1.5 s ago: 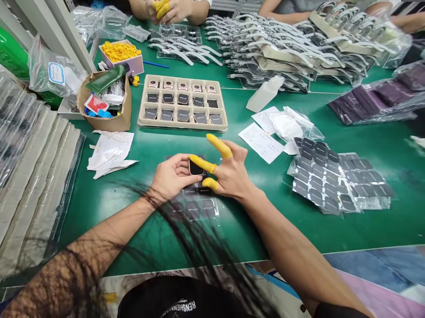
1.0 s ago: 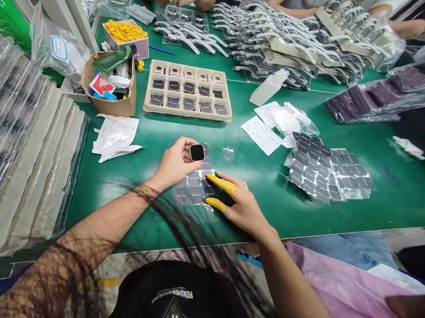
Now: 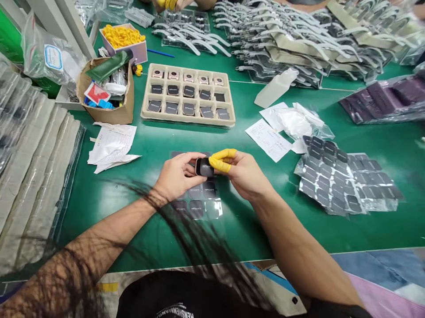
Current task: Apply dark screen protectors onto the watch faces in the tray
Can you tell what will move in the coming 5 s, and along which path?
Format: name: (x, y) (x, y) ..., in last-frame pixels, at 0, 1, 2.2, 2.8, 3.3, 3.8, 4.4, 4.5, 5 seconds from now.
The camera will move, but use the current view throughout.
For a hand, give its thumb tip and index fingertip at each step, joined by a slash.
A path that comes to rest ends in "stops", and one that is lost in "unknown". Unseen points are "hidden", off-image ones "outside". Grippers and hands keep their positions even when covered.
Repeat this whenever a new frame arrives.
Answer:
rose-gold square watch body: (200, 166) (200, 171) (219, 93) stops
rose-gold square watch body: (218, 82) (218, 82) (218, 82) (212, 102) (195, 166) (195, 160) stops
dark screen protector: (207, 167) (203, 169) (219, 93) stops
dark screen protector: hidden hidden hidden hidden hidden hidden hidden (192, 200) (225, 165)
left hand: (205, 180)/(206, 159) (205, 180)/(207, 161) (207, 180)/(202, 156) (209, 178)/(197, 151) (209, 180)/(202, 155) (208, 174)/(194, 147) (205, 174)/(196, 153) stops
right hand: (206, 164)/(211, 158) (203, 166)/(207, 162) (217, 81)/(222, 81) (206, 100)/(216, 100) (194, 165)/(196, 165) (231, 148)/(233, 141) (195, 198)/(194, 191) (195, 198)/(192, 194) (230, 166)/(234, 163)

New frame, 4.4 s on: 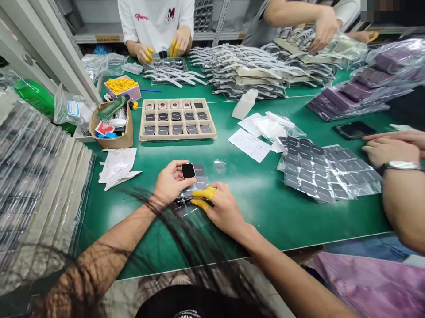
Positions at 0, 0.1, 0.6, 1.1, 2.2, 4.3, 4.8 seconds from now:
rose-gold square watch body: (188, 170) (187, 170) (189, 170) (190, 176) (188, 173) hidden (199, 104)
rose-gold square watch body: (187, 105) (187, 105) (187, 105) (187, 105) (187, 105) (185, 104) (169, 164)
dark screen protector: hidden (189, 203) (205, 170) (191, 178) (187, 175) hidden (199, 104)
left hand: (196, 180)/(188, 165) (196, 182)/(188, 165) (199, 181)/(190, 164) (196, 183)/(191, 168) (199, 181)/(190, 166) (197, 180)/(194, 173) (194, 173)/(186, 160)
right hand: (191, 203)/(189, 196) (191, 202)/(188, 198) (208, 169)/(214, 167) (190, 168)/(197, 170) unknown

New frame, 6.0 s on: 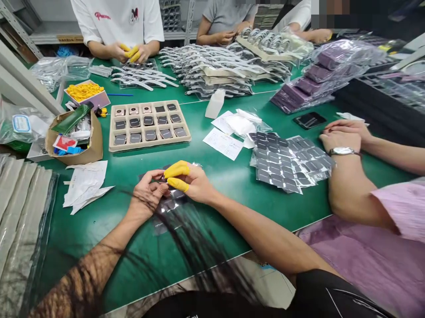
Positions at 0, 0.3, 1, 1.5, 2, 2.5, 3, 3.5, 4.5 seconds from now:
rose-gold square watch body: (163, 179) (168, 176) (165, 179) (164, 180) (164, 182) (165, 182) (159, 177) (158, 178) (171, 187)
dark screen protector: hidden hidden hidden hidden hidden hidden hidden (150, 217) (170, 187)
left hand: (175, 182)/(164, 175) (173, 183)/(163, 170) (179, 191)/(161, 175) (175, 189)/(164, 174) (174, 191)/(164, 176) (175, 193)/(164, 178) (169, 186)/(157, 175) (168, 188)/(157, 177) (174, 197)/(172, 178)
right hand: (165, 186)/(167, 182) (166, 182)/(162, 171) (190, 158)/(190, 161) (197, 167)/(201, 159) (178, 181)/(171, 170) (179, 183)/(171, 175) (169, 214)/(157, 201) (160, 213)/(159, 216) (166, 188)/(172, 180)

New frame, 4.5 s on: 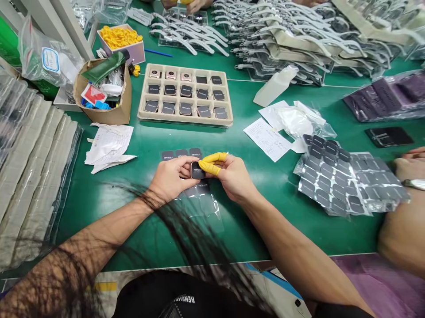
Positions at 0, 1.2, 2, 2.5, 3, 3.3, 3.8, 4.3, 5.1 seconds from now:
rose-gold square watch body: (197, 170) (195, 166) (199, 108) (201, 78) stops
rose-gold square watch body: (186, 77) (186, 77) (186, 108) (186, 144) (190, 170) (195, 164) (195, 158) (197, 168) (189, 155)
dark screen protector: (199, 170) (195, 166) (199, 108) (201, 78) stops
left hand: (198, 183)/(200, 161) (203, 181)/(198, 157) (198, 177)/(196, 163) (199, 168)/(180, 141) (203, 182)/(186, 144) (203, 179)/(187, 149) (196, 152)/(188, 152) (206, 184)/(190, 150) (203, 168)/(187, 150)
right hand: (196, 170)/(202, 163) (192, 172)/(195, 152) unknown

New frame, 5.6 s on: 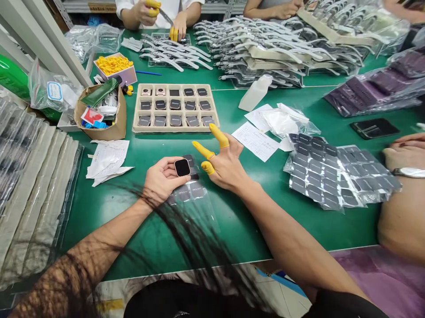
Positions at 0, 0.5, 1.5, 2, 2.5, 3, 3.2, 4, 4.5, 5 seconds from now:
rose-gold square watch body: (182, 167) (178, 164) (183, 169) (187, 173) (187, 175) (187, 174) (184, 171) hidden hidden hidden
dark screen protector: hidden hidden (218, 164) (185, 174) (187, 175) (187, 174) (184, 171) hidden hidden hidden
left hand: (195, 179)/(183, 161) (191, 175)/(179, 159) (191, 183)/(185, 165) (191, 186)/(192, 164) (190, 186)/(191, 165) (190, 186)/(191, 166) (192, 184)/(188, 165) (190, 181)/(183, 162) (189, 181)/(185, 164) (187, 178)/(184, 165)
right hand: (192, 168)/(186, 155) (200, 190)/(193, 173) (210, 159)/(207, 157) (183, 175)/(191, 169) (184, 174)/(190, 168) (183, 173)/(189, 169) (188, 171)/(190, 158) unknown

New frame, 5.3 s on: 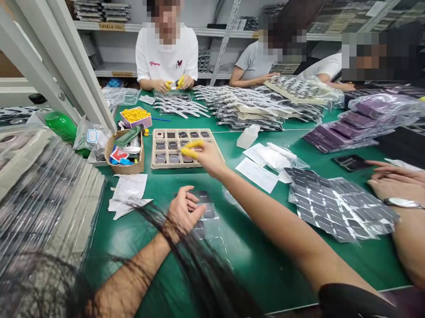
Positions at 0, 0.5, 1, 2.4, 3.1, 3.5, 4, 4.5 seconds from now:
rose-gold square watch body: (188, 154) (200, 202) (202, 201) (186, 195) (192, 192) (188, 192) (199, 205) (202, 208)
dark screen protector: hidden hidden hidden hidden hidden (191, 224) (207, 207) (203, 208)
left hand: (207, 208)/(196, 191) (213, 213)/(198, 192) (211, 212)/(200, 194) (203, 204)/(189, 189) (204, 200)/(190, 187) (199, 198)/(190, 187) (209, 217)/(203, 196) (208, 218)/(206, 199)
right hand: (179, 152)/(183, 154) (197, 202)/(197, 198) (219, 186)/(219, 179) (197, 217)/(185, 223) (194, 235)/(190, 217) (193, 218)/(190, 218) (207, 205)/(211, 200) (204, 207)/(209, 202)

